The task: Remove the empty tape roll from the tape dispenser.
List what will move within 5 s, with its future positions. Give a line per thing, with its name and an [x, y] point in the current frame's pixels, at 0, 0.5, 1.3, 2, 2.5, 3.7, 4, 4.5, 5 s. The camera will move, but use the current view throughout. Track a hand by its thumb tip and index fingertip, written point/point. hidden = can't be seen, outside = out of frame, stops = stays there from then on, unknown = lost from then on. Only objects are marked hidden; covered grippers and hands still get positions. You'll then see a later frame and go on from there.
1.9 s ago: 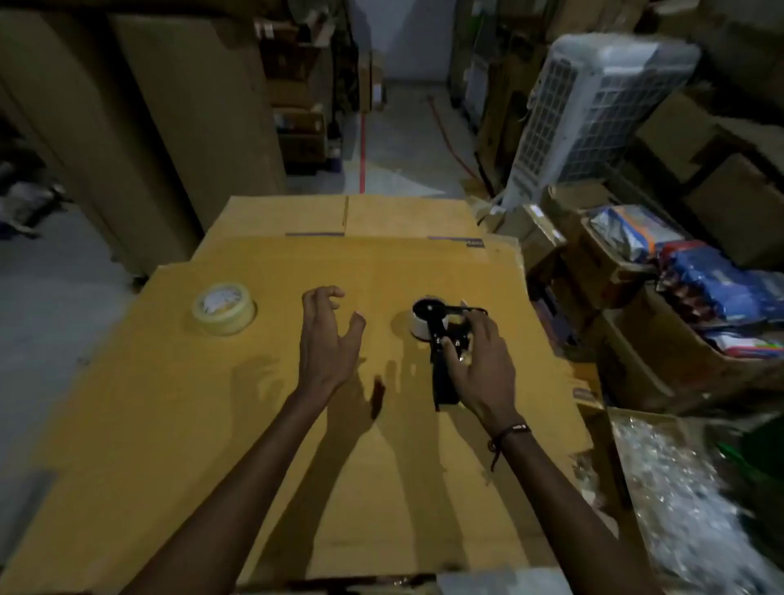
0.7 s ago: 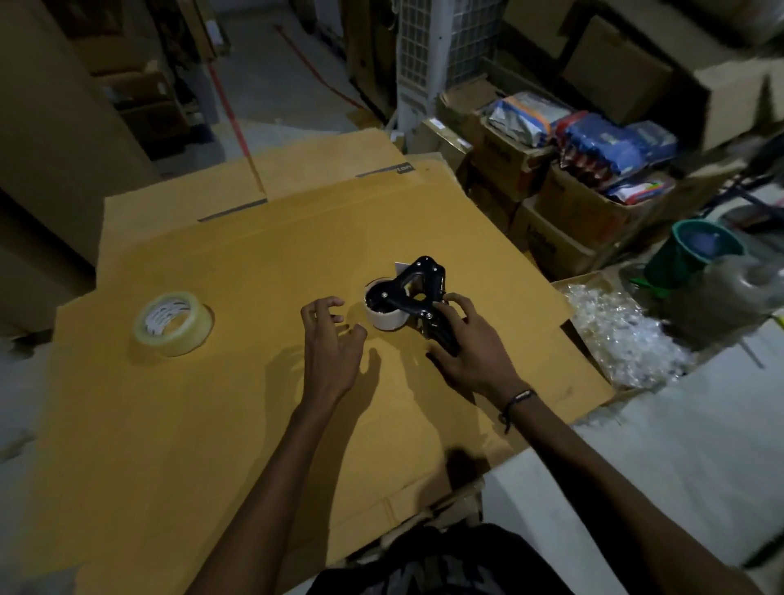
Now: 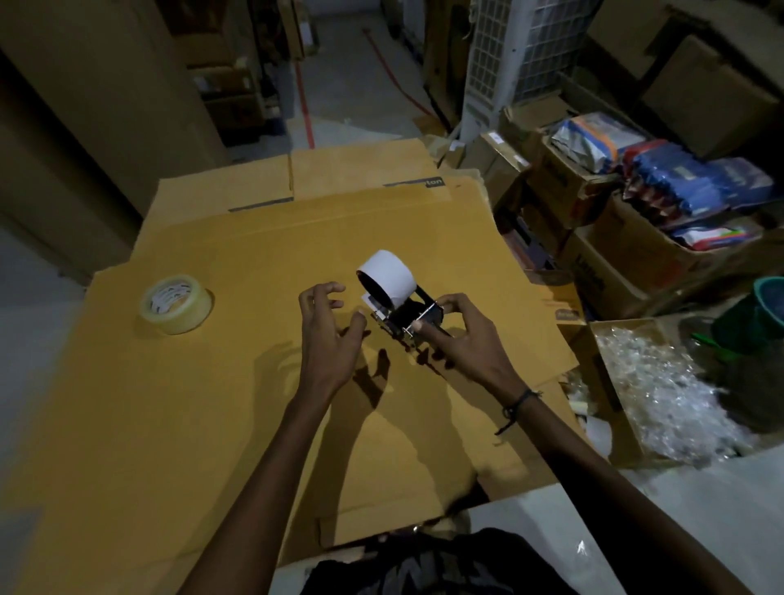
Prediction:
black handheld tape dispenser: [413, 315] [414, 317] [414, 327] [390, 320] [381, 350] [388, 348] stops
empty cardboard tape core: [386, 278] [393, 281] [409, 277] [378, 268] [377, 306] stops
left hand: [356, 309]/[345, 291] [358, 320]/[349, 294] [367, 310]/[355, 278] [346, 328]/[324, 282] [336, 339]/[324, 299] [373, 293]/[367, 289] [374, 292]/[368, 288] [377, 300]/[362, 296] [374, 301]/[363, 296]
right hand: [419, 322]/[436, 308] [419, 329]/[441, 288] [442, 322]/[439, 314] [412, 323]/[409, 316] [398, 340]/[397, 338] [393, 295]/[393, 291] [392, 295]/[390, 290] [395, 306]/[401, 296] [395, 305]/[398, 294]

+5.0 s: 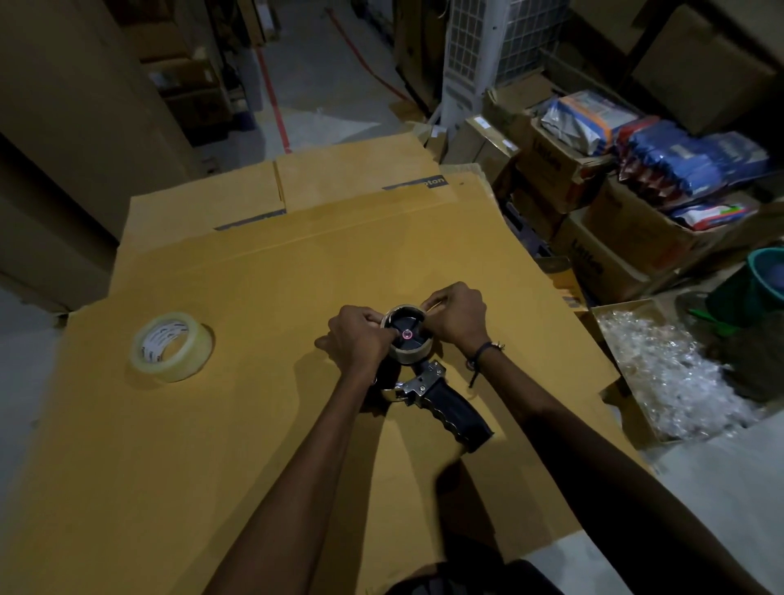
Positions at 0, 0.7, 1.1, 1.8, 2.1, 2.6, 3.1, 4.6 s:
left hand: [398, 329]/[385, 325] [420, 354]/[391, 308] [422, 351]/[397, 301] [427, 350]/[397, 309] [426, 351]/[395, 313] [423, 347]/[391, 311] [426, 349]/[391, 314] [390, 322]/[378, 321]
right hand: [420, 331]/[422, 318] [425, 345]/[433, 322] [425, 373]/[430, 355] [413, 388]/[432, 363] [413, 388]/[432, 362] [412, 389]/[431, 367] [412, 389]/[431, 365] [411, 331]/[421, 322]

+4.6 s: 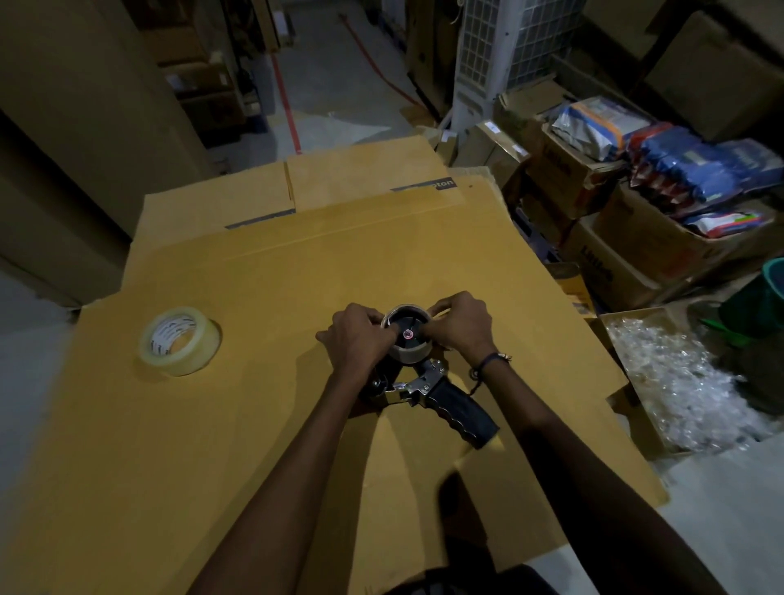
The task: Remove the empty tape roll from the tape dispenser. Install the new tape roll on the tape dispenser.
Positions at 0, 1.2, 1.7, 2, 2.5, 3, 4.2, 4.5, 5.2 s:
empty cardboard tape core: [408, 334] [405, 329] [406, 328] [390, 272] [368, 328] [333, 340] [194, 391] [169, 408] [170, 409]
left hand: [396, 322]/[384, 320] [425, 354]/[397, 300] [431, 351]/[402, 303] [415, 293]/[381, 249] [391, 360]/[353, 294] [328, 361]/[261, 313] [161, 435]/[132, 417] [147, 437]/[117, 423] [108, 364]/[107, 348]
right hand: [417, 330]/[427, 322] [424, 365]/[440, 322] [414, 393]/[432, 363] [415, 394]/[431, 360] [422, 354]/[432, 309] [361, 350]/[359, 312] [177, 427]/[189, 361] [125, 447]/[157, 388] [178, 359]/[186, 296]

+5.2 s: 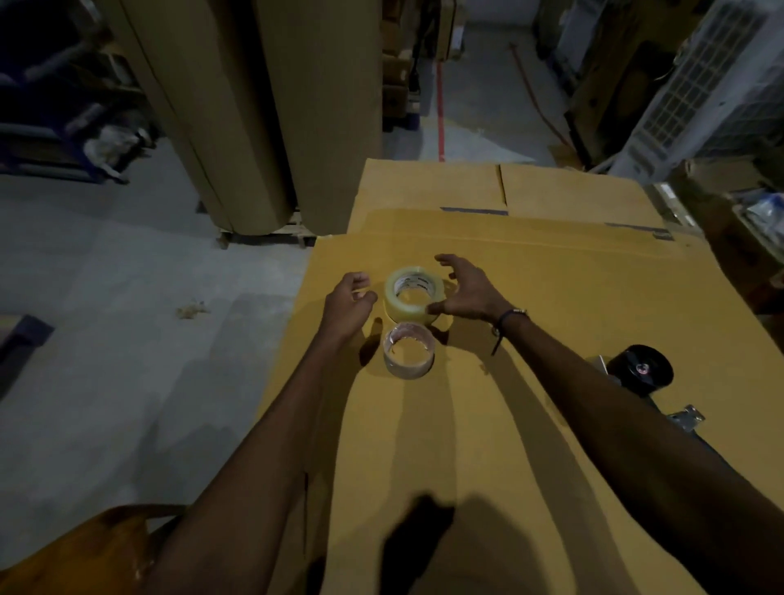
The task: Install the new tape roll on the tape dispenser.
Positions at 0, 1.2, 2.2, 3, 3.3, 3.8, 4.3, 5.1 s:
full roll of clear tape: [414, 294] [601, 278] [687, 309] [679, 323] [677, 319] [679, 321] [682, 324] [664, 327]
left hand: [372, 293]/[368, 279] [611, 272]/[605, 256] [720, 308]/[711, 290] [722, 318]/[705, 284] [712, 317]/[680, 277] [708, 320]/[682, 276] [722, 319]/[692, 276] [705, 332]/[679, 281]
right hand: [424, 310]/[438, 258] [637, 246]/[596, 256] [750, 282]/[668, 297] [745, 288]/[685, 283] [746, 300]/[682, 283] [733, 305]/[705, 272] [745, 303]/[690, 284] [719, 287]/[662, 296]

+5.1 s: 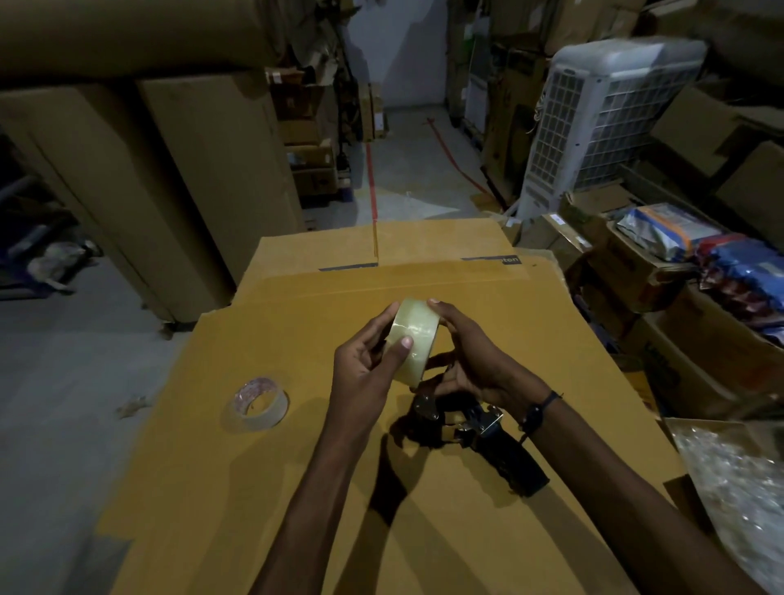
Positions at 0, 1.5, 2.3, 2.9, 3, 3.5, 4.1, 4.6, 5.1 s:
full roll of clear tape: [412, 341] [412, 355] [435, 364] [448, 375] [457, 372] [478, 356] [467, 366] stops
left hand: [406, 339]/[392, 304] [379, 324]/[374, 319] [397, 344]/[387, 338] [371, 331]/[353, 345] [377, 334]/[360, 346] [416, 342]/[405, 347] [413, 351]/[406, 353] [410, 352]/[404, 356] [430, 361]/[420, 342]
right hand: [427, 302]/[419, 316] [402, 395]/[410, 323] [431, 402]/[436, 331] [451, 414]/[444, 333] [456, 409]/[450, 330] [481, 393]/[472, 317] [458, 400]/[459, 331] [451, 397]/[460, 330] [461, 392]/[479, 341]

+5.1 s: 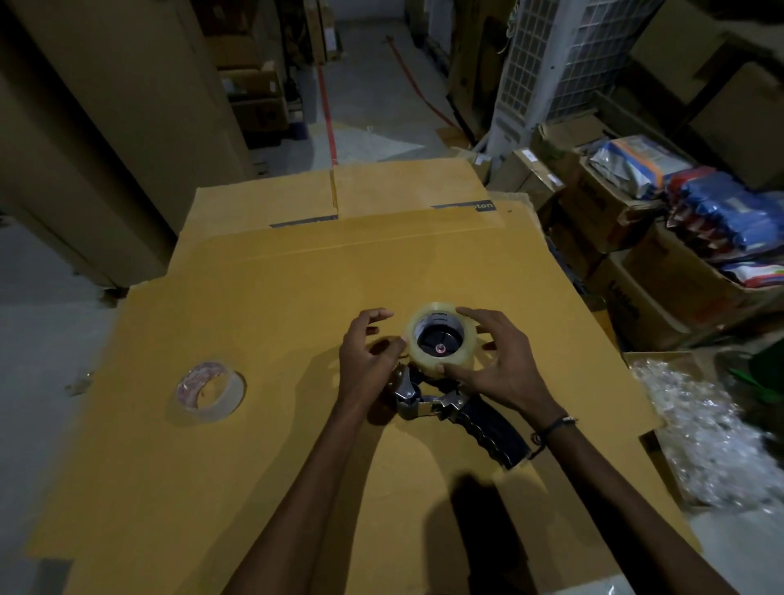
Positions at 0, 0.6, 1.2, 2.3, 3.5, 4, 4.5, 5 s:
left hand: [402, 336]/[390, 314] [448, 359]/[427, 301] [434, 353]/[425, 300] [442, 353]/[434, 305] [444, 367]/[432, 303] [437, 367]/[426, 304] [427, 387]/[433, 303] [430, 385]/[430, 306]
right hand: [438, 370]/[456, 309] [447, 365]/[475, 316] [442, 367]/[470, 316] [444, 362]/[469, 314] [454, 363]/[474, 319] [447, 361]/[468, 317] [437, 381]/[463, 328] [436, 403]/[467, 357]

